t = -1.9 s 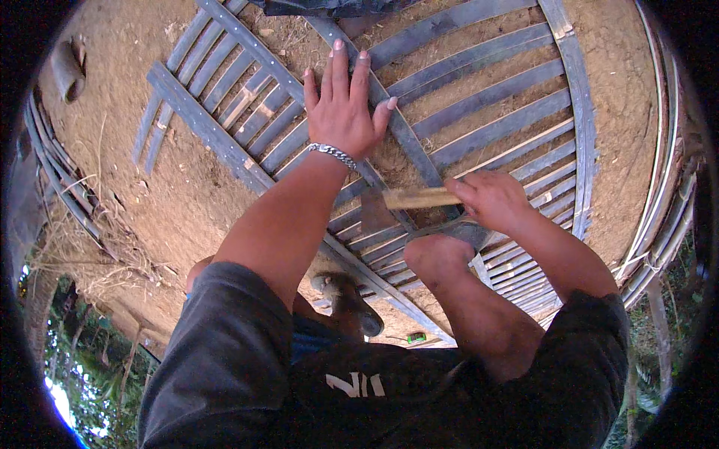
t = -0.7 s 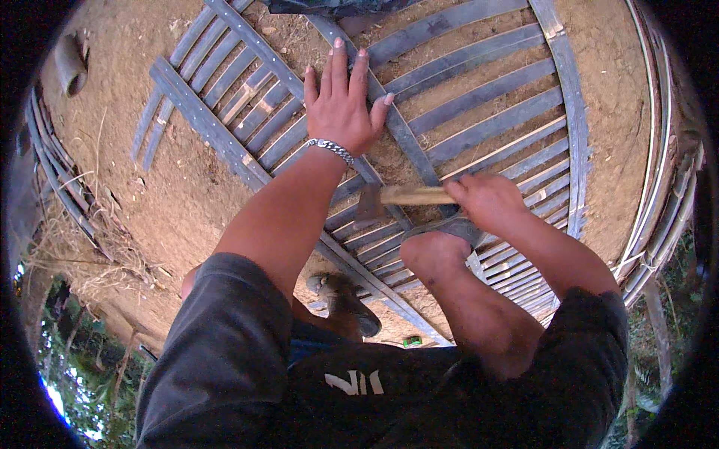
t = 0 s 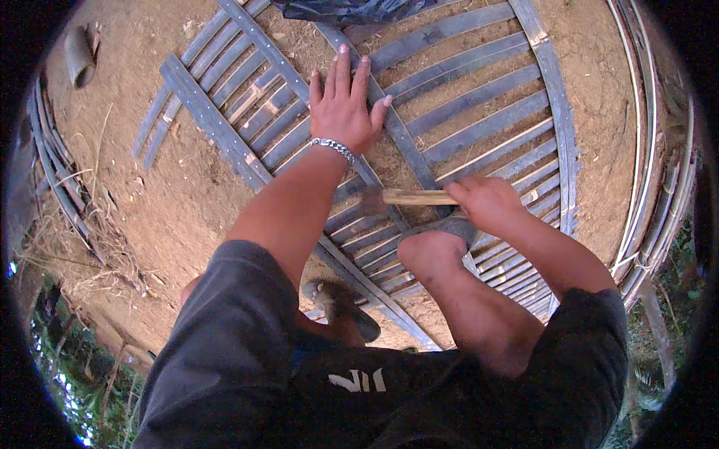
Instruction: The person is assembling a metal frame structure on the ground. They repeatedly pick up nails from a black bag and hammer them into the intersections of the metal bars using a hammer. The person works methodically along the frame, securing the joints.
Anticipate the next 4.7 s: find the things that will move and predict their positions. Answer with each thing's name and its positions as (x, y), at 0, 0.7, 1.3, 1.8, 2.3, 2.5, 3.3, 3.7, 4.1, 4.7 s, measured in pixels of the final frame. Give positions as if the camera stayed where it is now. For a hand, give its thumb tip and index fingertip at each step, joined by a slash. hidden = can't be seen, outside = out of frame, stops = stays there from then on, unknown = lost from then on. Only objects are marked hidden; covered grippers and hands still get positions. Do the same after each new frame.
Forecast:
wooden-handled hatchet hammer: (411, 198) (532, 205) (515, 213) (511, 214) (511, 210) (513, 215) (516, 215) (513, 211) (511, 199) (508, 178)
small metal nail: hidden hidden hidden hidden hidden hidden hidden hidden (354, 143) (352, 195)
left hand: (386, 98)/(364, 57) (351, 207)/(351, 195) (351, 214)/(352, 198) (350, 213)/(350, 201) (349, 212)/(349, 195) (351, 164)/(354, 147) outside outside (360, 148)/(359, 142) (353, 200)/(355, 193)
right hand: (465, 202)/(454, 191) (536, 240)/(542, 226) (521, 249)/(526, 235) (518, 251)/(523, 236) (517, 249)/(523, 235) (518, 251)/(524, 236) (516, 253)/(523, 240) (515, 249)/(522, 235) (514, 241)/(521, 227) (511, 224)/(516, 211)

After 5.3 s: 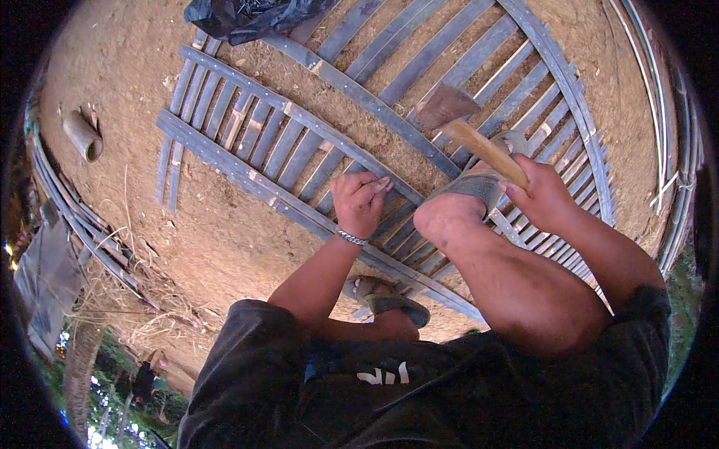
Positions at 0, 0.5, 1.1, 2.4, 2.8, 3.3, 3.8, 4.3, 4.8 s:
wooden-handled hatchet hammer: (476, 144) (469, 159) (423, 177) (443, 179) (464, 200) (438, 203) (438, 196) (434, 191) (426, 174)
left hand: (384, 187)/(385, 183) (384, 183)/(382, 178) (384, 185)/(382, 176) (383, 191)/(382, 176) (363, 102)/(343, 67) (386, 108)/(366, 65) (387, 104)/(366, 65) unknown
right hand: (509, 187)/(509, 170) (503, 195)/(500, 170) (479, 168)/(452, 156) (499, 174)/(473, 155) (518, 197)/(495, 178) (489, 183)/(461, 171) (486, 170)/(455, 161) (480, 166)/(451, 159) (478, 156)/(451, 149)

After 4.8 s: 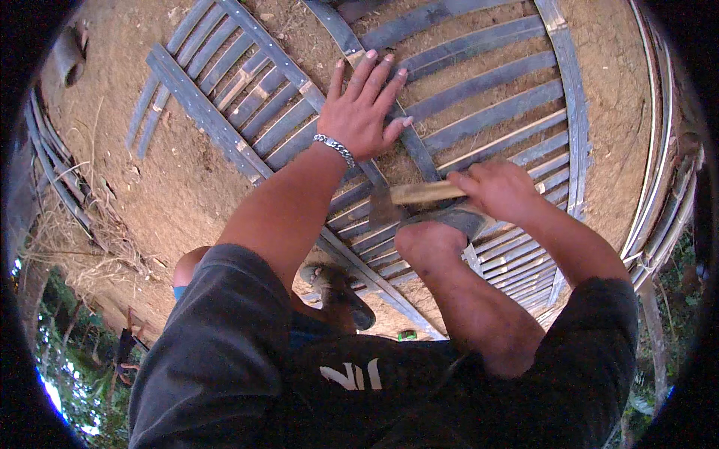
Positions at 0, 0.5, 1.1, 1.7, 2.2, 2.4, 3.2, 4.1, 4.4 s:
wooden-handled hatchet hammer: (419, 193) (419, 187) (425, 197) (558, 245) (555, 274) (567, 301) (532, 194) (532, 219) (529, 222)
left hand: (408, 118)/(404, 71) (408, 117)/(402, 71) (407, 116)/(403, 70) (358, 146)/(356, 105) (370, 152)/(340, 95) unknown
right hand: (474, 193)/(452, 178) (471, 203)/(457, 186) (484, 203)/(469, 187) (544, 275)/(553, 263) (547, 305)/(554, 294) (547, 332)/(555, 321) (521, 231)/(529, 220) (515, 256)/(518, 243) (512, 260)/(517, 246)

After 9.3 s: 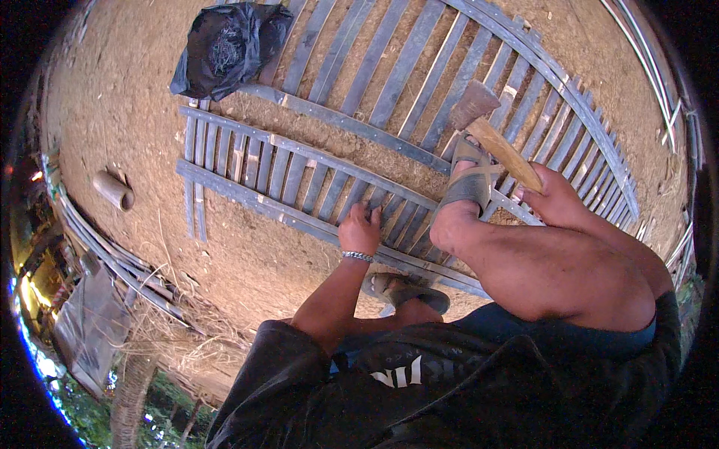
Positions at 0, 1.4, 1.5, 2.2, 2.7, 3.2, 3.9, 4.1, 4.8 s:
wooden-handled hatchet hammer: (497, 144) (498, 146) (498, 146) (506, 153) (511, 157) (497, 145) (493, 147) (478, 140) (487, 120)
small metal nail: hidden (362, 198) (364, 199) (365, 176) (374, 140) (390, 180) (392, 168) (393, 165) (396, 154)
left hand: (377, 209)/(363, 206) (365, 193)/(358, 198) (366, 199)/(361, 203) (366, 175)/(356, 173) (376, 143)/(366, 137) (384, 184)/(382, 174) (380, 186)/(381, 179) (379, 183)/(378, 176) (390, 157)/(382, 152)
right hand: (518, 193)/(518, 176) (518, 196)/(520, 179) (517, 195)/(519, 180) (522, 200)/(525, 186) (526, 205)/(529, 192) (524, 189)/(529, 176) (521, 191)/(524, 177) (507, 180)/(510, 166) (507, 167)/(510, 149)

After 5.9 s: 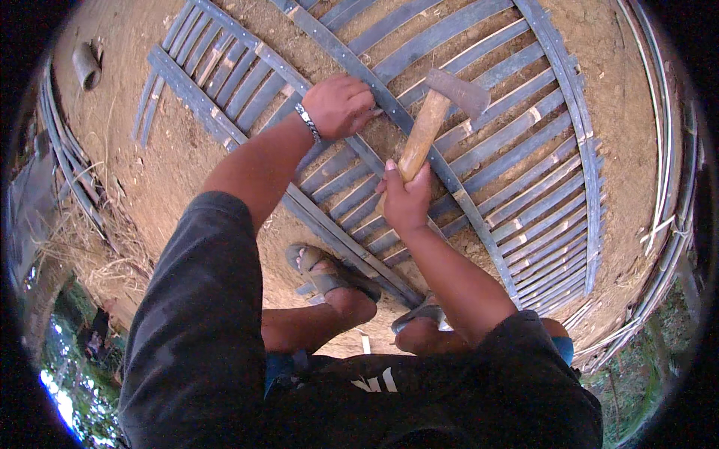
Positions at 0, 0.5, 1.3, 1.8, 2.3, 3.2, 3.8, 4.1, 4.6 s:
wooden-handled hatchet hammer: (426, 127) (417, 123) (431, 83) (404, 104) (402, 99) (446, 90) (610, 211) (607, 265) (565, 300)
small metal nail: (377, 112) (376, 87) (387, 89) (382, 77) hidden hidden hidden hidden hidden
left hand: (368, 115)/(362, 105) (378, 90)/(363, 86) (384, 93)/(370, 88) (381, 82)/(367, 79) (322, 161)/(315, 164) (268, 150)/(263, 159) (66, 352)/(59, 352) (156, 15)/outside unknown
right hand: (388, 163)/(399, 157) (384, 158)/(396, 158) (413, 141)/(432, 129) (384, 167)/(413, 144) (384, 163)/(413, 140) (434, 160)/(459, 122) (591, 248)/(607, 229) (584, 282)/(595, 278) (499, 363)/(526, 343)

